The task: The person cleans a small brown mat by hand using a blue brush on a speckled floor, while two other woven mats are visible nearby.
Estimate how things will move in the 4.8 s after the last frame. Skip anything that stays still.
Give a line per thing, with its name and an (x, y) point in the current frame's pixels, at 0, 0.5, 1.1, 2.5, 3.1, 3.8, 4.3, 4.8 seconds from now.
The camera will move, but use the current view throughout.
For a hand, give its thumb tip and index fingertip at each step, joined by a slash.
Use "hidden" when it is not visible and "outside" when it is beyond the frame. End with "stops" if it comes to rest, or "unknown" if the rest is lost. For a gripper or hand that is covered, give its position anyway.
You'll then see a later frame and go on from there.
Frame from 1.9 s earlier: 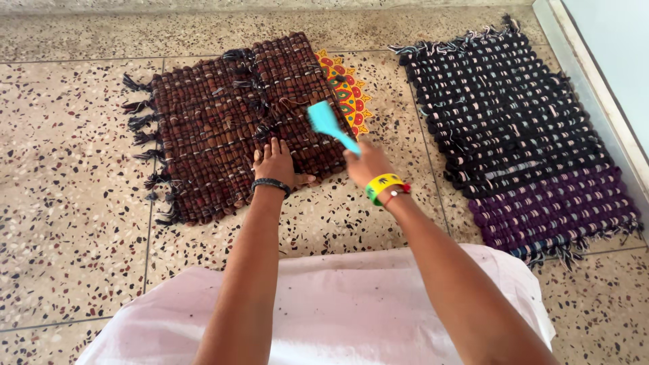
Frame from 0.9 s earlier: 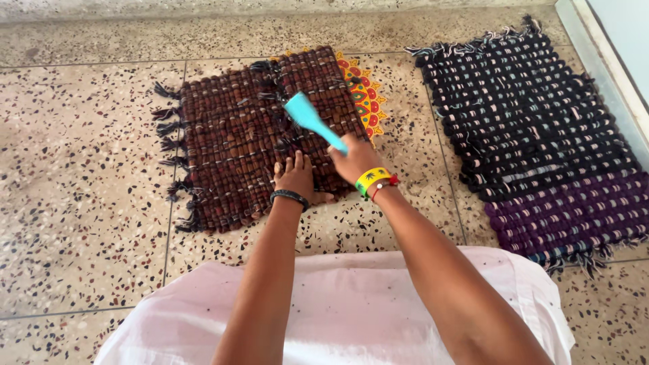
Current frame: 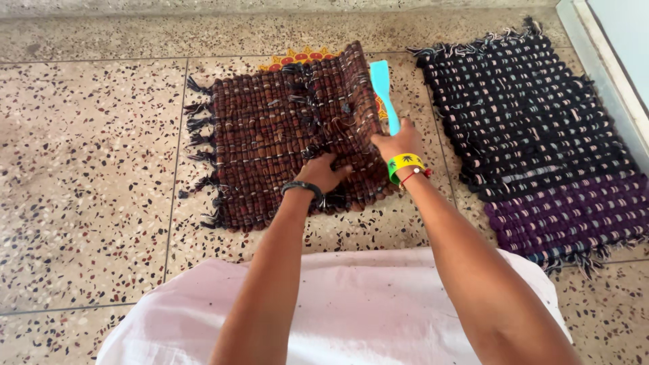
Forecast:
brown woven mat: (296, 140) (278, 138) (274, 144) (305, 148) (306, 146) (307, 145) (309, 145) (306, 141)
blue scrub brush: (384, 96) (288, 98) (314, 124) (323, 94) (337, 88) (336, 92) (337, 90) (325, 93)
left hand: (350, 168)/(332, 154) (292, 134)/(298, 135) (273, 163)/(255, 154) (319, 218)/(304, 156) (321, 216)/(305, 156) (321, 216)/(306, 153) stops
right hand: (374, 137)/(398, 126) (295, 147)/(312, 131) (308, 172)/(333, 153) (329, 112)/(336, 120) (339, 106)/(347, 110) (340, 111)/(349, 117) (343, 110)/(350, 117) (333, 117)/(338, 125)

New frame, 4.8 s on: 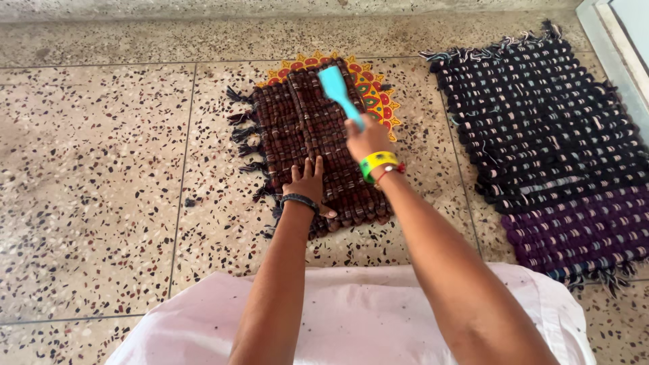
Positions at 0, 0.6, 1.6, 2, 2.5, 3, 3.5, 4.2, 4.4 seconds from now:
brown woven mat: (320, 146) (317, 142) (317, 137) (316, 135) (315, 134) (319, 125) stops
blue scrub brush: (342, 97) (353, 100) (352, 103) (342, 105) (352, 112) (349, 118) (332, 131) (371, 119) (329, 135)
left hand: (335, 220)/(318, 156) (334, 214)/(317, 152) (334, 207)/(317, 147) (333, 206)/(317, 145) (333, 204)/(316, 144) (338, 193)/(320, 144) (341, 205)/(318, 149) (342, 196)/(315, 147) (340, 196)/(316, 144)
right hand: (349, 122)/(355, 130) (360, 120)/(368, 129) (360, 122)/(367, 127) (351, 129)/(358, 135) (363, 133)/(370, 140) (363, 149)/(364, 154) (350, 153)/(358, 162) (376, 141)/(384, 153) (345, 158)/(355, 171)

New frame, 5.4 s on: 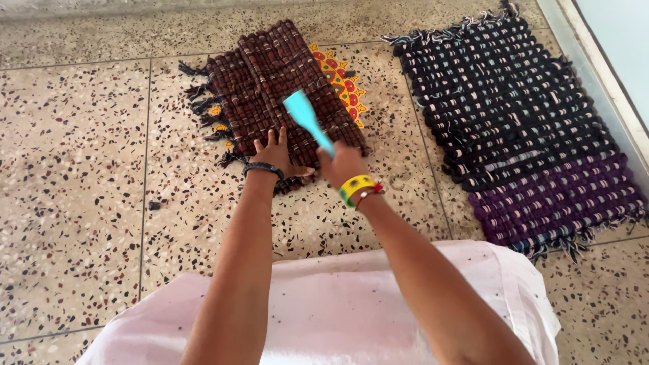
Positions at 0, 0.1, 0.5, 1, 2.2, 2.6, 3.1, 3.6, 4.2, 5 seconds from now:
brown woven mat: (282, 106) (282, 107) (281, 106) (280, 105) (280, 103) (279, 106) (305, 124) (327, 117) (287, 132) (283, 135)
blue scrub brush: (309, 123) (294, 132) (317, 131) (307, 141) (345, 140) (338, 161) (381, 95) (378, 66) (251, 124) (254, 90)
left hand: (312, 176)/(281, 127) (310, 175)/(280, 127) (310, 174)/(279, 125) (310, 175)/(279, 126) (310, 171)/(280, 125) (311, 173)/(281, 129) (325, 199)/(305, 147) (341, 160)/(327, 137) (276, 152)/(280, 154) (311, 218)/(289, 152)
right hand: (322, 149)/(333, 161) (313, 156)/(325, 166) (328, 159)/(338, 171) (327, 166)/(336, 175) (363, 164)/(374, 175) (358, 181)/(372, 190) (372, 141)/(390, 141) (376, 124)/(394, 120) (274, 164)/(287, 158) (266, 111)/(270, 101)

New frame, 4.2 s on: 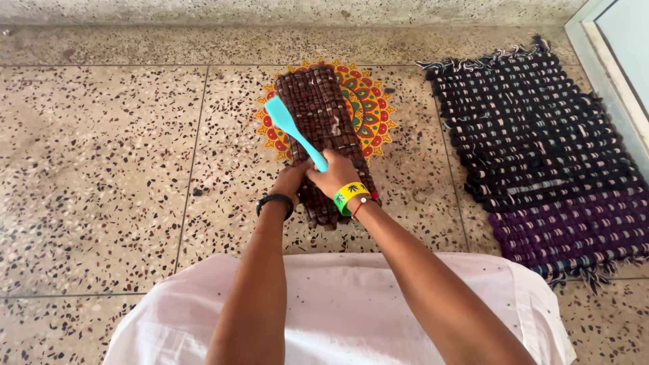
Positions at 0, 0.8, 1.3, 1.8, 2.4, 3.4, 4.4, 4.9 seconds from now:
brown woven mat: (324, 142) (320, 145) (320, 142) (318, 142) (320, 139) (319, 135) (314, 127) (314, 128)
blue scrub brush: (294, 132) (300, 102) (295, 107) (309, 104) (302, 111) (304, 118) (326, 115) (348, 113)
left hand: (312, 160)/(314, 163) (338, 225)/(323, 162) (340, 221)/(324, 161) (341, 219)/(324, 159) (341, 216)/(324, 158) (342, 211)/(328, 157) (329, 198)/(312, 147) (329, 199)/(311, 148)
right hand: (310, 170)/(323, 165) (308, 122)/(312, 114) (306, 127)/(310, 116) (316, 122)/(322, 115) (314, 133)/(316, 124) (318, 139)/(323, 127) (331, 139)/(343, 141) (351, 137)/(362, 145)

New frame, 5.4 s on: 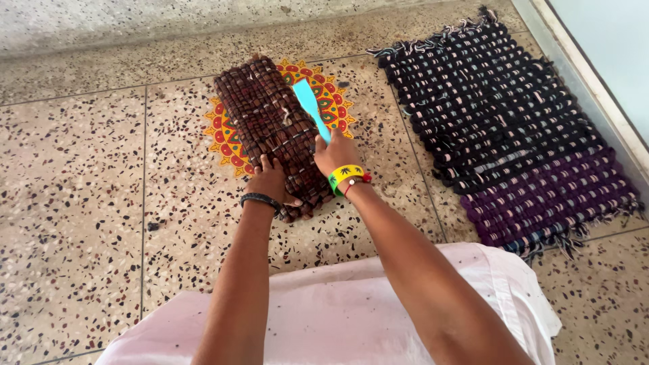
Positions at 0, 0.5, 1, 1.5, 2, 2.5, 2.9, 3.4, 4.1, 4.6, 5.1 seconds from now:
brown woven mat: (272, 135) (269, 134) (266, 126) (267, 119) (264, 114) (262, 110) (262, 108) stops
blue scrub brush: (312, 111) (295, 122) (293, 127) (295, 129) (317, 125) (304, 129) (316, 126) (334, 125) (308, 135) (304, 144) (295, 165)
left hand: (299, 207)/(272, 156) (299, 203)/(272, 154) (297, 194)/(270, 147) (296, 184)/(271, 144) (293, 178)/(265, 142) (290, 172)/(260, 142) (289, 169)/(256, 138) (288, 168)/(255, 138) (288, 168)/(256, 141) (290, 176)/(258, 136) (289, 172)/(256, 131)
right hand: (316, 138)/(331, 140) (308, 147)/(321, 150) (302, 155)/(314, 159) (306, 157)/(319, 160) (327, 150)/(339, 153) (316, 158)/(328, 159) (328, 154)/(338, 158) (343, 154)/(349, 160) (321, 165)/(330, 173) (322, 174)/(326, 175) (320, 188)/(332, 193)

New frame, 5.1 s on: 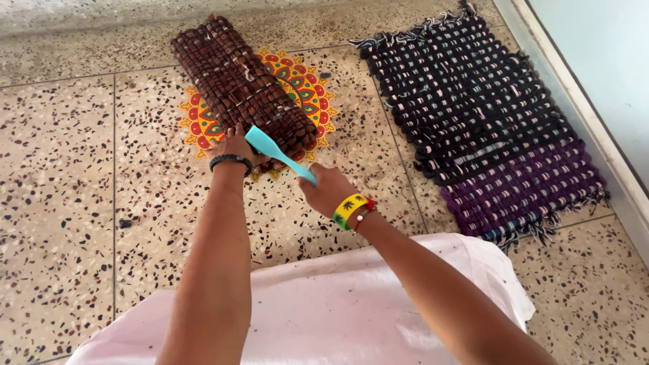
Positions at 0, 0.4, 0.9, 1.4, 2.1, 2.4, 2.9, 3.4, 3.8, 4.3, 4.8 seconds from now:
brown woven mat: (241, 92) (249, 100) (303, 125) (286, 94) (286, 131) (295, 132) (291, 133) (289, 126) (288, 121) (280, 114) (282, 108)
blue scrub brush: (278, 154) (318, 111) (340, 110) (264, 88) (293, 92) (259, 96) (246, 99) (263, 99) (265, 100) (274, 107) (300, 103)
left hand: (271, 162)/(237, 120) (272, 173)/(246, 130) (299, 202)/(288, 156) (271, 116)/(289, 130) (283, 168)/(265, 140) (306, 188)/(277, 144) (306, 190)/(277, 150) (306, 180)/(274, 141) (307, 175)/(274, 134) (295, 164)/(267, 127) (310, 163)/(280, 134)
right hand: (304, 177)/(316, 182) (330, 143)/(339, 150) (327, 156)/(355, 151) (292, 136)/(301, 112) (294, 121)/(303, 123) (274, 117)/(278, 104) (261, 118)/(262, 102) (277, 122)/(278, 106) (278, 117)/(281, 103) (288, 129)/(293, 112) (313, 125)/(314, 111)

